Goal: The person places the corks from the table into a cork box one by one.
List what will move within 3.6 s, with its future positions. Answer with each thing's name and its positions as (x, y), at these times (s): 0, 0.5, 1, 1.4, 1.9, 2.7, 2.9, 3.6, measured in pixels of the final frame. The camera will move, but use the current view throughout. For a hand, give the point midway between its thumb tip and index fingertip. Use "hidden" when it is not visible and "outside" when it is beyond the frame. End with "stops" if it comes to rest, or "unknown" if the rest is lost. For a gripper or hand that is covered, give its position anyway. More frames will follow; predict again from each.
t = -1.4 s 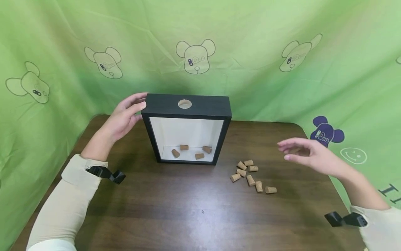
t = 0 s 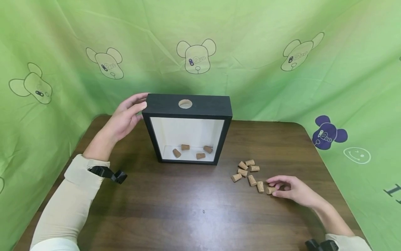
tan cork: (271, 190) (269, 187) (276, 172) (276, 156) (269, 139) (260, 118) (251, 108) (215, 94)
right hand: (280, 188) (279, 186) (285, 171) (286, 154) (279, 140) (271, 117) (262, 107) (226, 92)

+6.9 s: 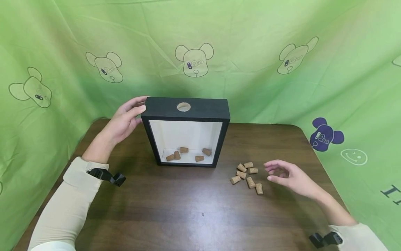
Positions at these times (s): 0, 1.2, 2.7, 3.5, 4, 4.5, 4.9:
tan cork: (259, 189) (259, 190) (269, 162) (260, 138) (254, 120) (240, 108) (218, 102)
right hand: (276, 172) (267, 190) (278, 159) (268, 139) (265, 120) (249, 108) (226, 102)

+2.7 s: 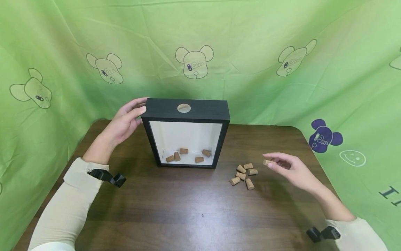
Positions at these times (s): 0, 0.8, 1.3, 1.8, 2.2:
tan cork: (268, 163) (259, 139) (254, 121) (240, 109) (218, 103)
right hand: (277, 160) (267, 140) (264, 121) (248, 109) (226, 103)

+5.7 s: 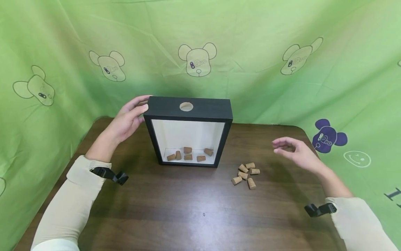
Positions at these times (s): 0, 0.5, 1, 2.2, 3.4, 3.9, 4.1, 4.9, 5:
tan cork: (254, 172) (254, 172) (254, 172) (255, 172) (265, 162) (263, 149) (263, 142) (256, 120) (253, 117)
right hand: (284, 147) (277, 160) (270, 166) (265, 169) (275, 160) (274, 147) (273, 141) (268, 119) (265, 116)

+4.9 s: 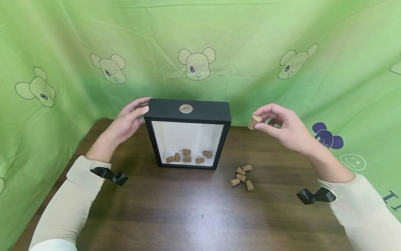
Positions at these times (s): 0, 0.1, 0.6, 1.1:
tan cork: (254, 122) (251, 119) (217, 108) (193, 102)
right hand: (265, 121) (262, 118) (228, 108) (204, 103)

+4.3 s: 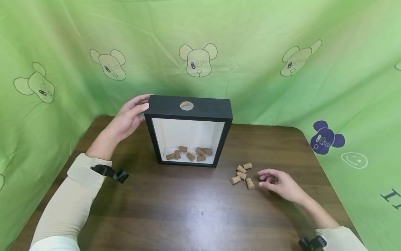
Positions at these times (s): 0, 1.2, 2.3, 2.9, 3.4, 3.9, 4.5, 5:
tan cork: (250, 183) (250, 183) (260, 151) (257, 125) (244, 108) (214, 101) (189, 101) hidden
right hand: (269, 179) (259, 184) (268, 151) (266, 126) (251, 108) (222, 100) (199, 100) (196, 101)

